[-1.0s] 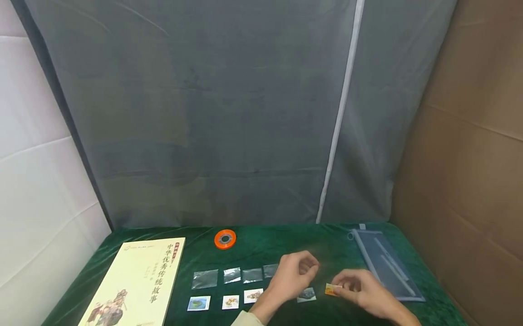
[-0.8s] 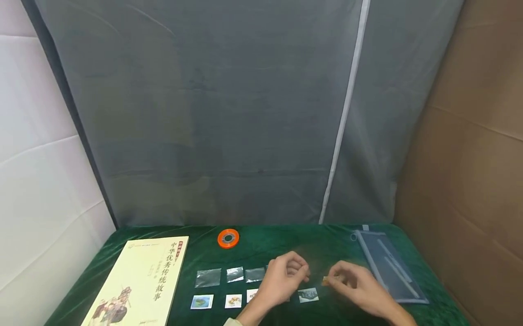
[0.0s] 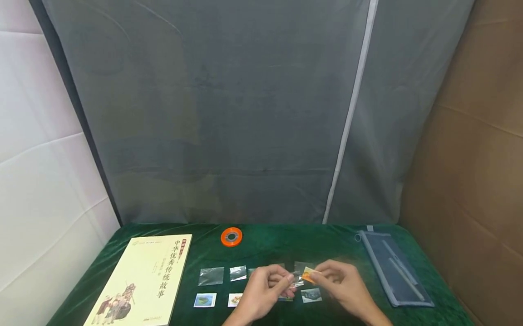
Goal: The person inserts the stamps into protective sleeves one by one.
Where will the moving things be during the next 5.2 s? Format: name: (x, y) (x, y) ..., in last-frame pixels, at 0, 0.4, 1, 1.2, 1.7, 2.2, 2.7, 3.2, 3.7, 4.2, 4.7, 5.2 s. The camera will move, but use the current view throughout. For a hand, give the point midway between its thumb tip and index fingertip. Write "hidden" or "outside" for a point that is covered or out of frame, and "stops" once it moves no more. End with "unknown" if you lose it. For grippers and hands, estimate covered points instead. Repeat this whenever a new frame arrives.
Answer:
yellow-orange stamp: (311, 275) (311, 274) (311, 275) (311, 274) (309, 277) (308, 281) (306, 285) (306, 286) (306, 288) (303, 287) stops
right hand: (301, 272) (302, 271) (301, 273) (302, 272) (300, 275) (297, 279) stops

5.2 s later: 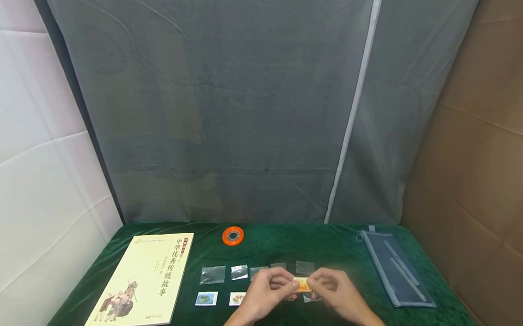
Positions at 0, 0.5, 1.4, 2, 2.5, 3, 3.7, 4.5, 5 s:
yellow-orange stamp: (302, 284) (298, 286) (297, 289) (300, 294) (308, 290) (331, 294) (339, 292) (338, 293) hidden
clear plastic sleeve: (296, 284) (297, 286) (297, 289) (299, 293) (307, 290) (330, 294) (337, 291) (336, 292) hidden
left hand: (287, 281) (288, 283) (291, 285) (293, 290) (292, 285) (312, 288) (319, 285) (303, 277) (291, 269)
right hand: (296, 280) (295, 284) (293, 285) (294, 283) (299, 278) (318, 281) (325, 282) (321, 282) (297, 290)

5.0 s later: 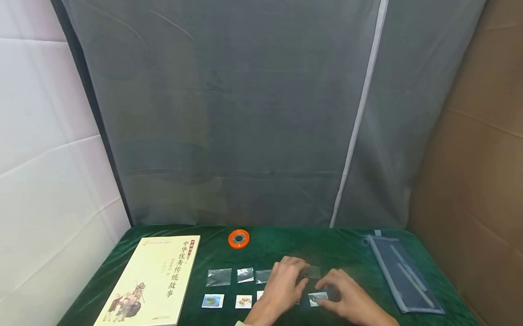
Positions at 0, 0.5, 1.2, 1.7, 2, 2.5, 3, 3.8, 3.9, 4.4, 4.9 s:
grey-blue stamp: (318, 299) (321, 297) (320, 284) (313, 278) stops
clear plastic sleeve: (311, 272) (311, 271) (302, 277) (289, 279) (286, 284) (290, 288) stops
left hand: (297, 272) (297, 269) (293, 271) (278, 275) (276, 279) (278, 280) stops
right hand: (303, 294) (306, 296) (305, 282) (300, 278) (296, 282) stops

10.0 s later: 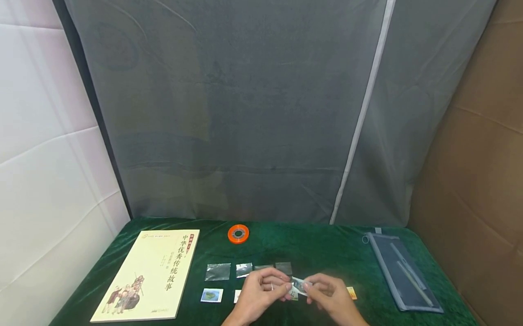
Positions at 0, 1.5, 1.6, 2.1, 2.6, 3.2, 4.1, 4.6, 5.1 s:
grey-blue stamp: (300, 286) (296, 290) (296, 290) (293, 292) (292, 292) (292, 293) (293, 296) (296, 294) (302, 293)
clear plastic sleeve: (284, 286) (285, 287) (285, 287) (286, 290) (288, 291) (288, 291) (290, 295) (293, 294) (300, 293)
left hand: (280, 282) (282, 285) (282, 286) (284, 288) (285, 288) (285, 288) (286, 292) (284, 285) (291, 282)

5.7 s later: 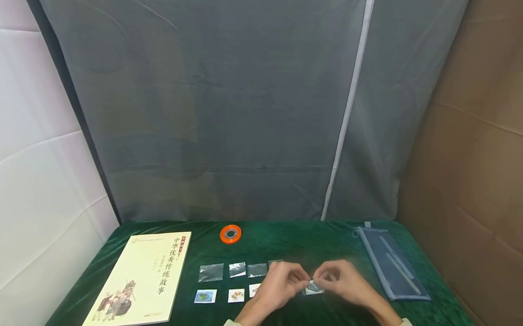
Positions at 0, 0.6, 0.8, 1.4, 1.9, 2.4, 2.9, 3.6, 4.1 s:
white and teal stamp: hidden hidden (286, 290) (286, 290) (284, 289) (284, 287) (285, 283) (289, 271) (289, 269)
left hand: (297, 281) (297, 281) (287, 270) (265, 259) (266, 263) (265, 266) (266, 262) (265, 268) (264, 267)
right hand: (303, 278) (302, 282) (301, 277) (271, 287) (273, 288) (272, 284) (274, 280) (277, 268) (279, 269)

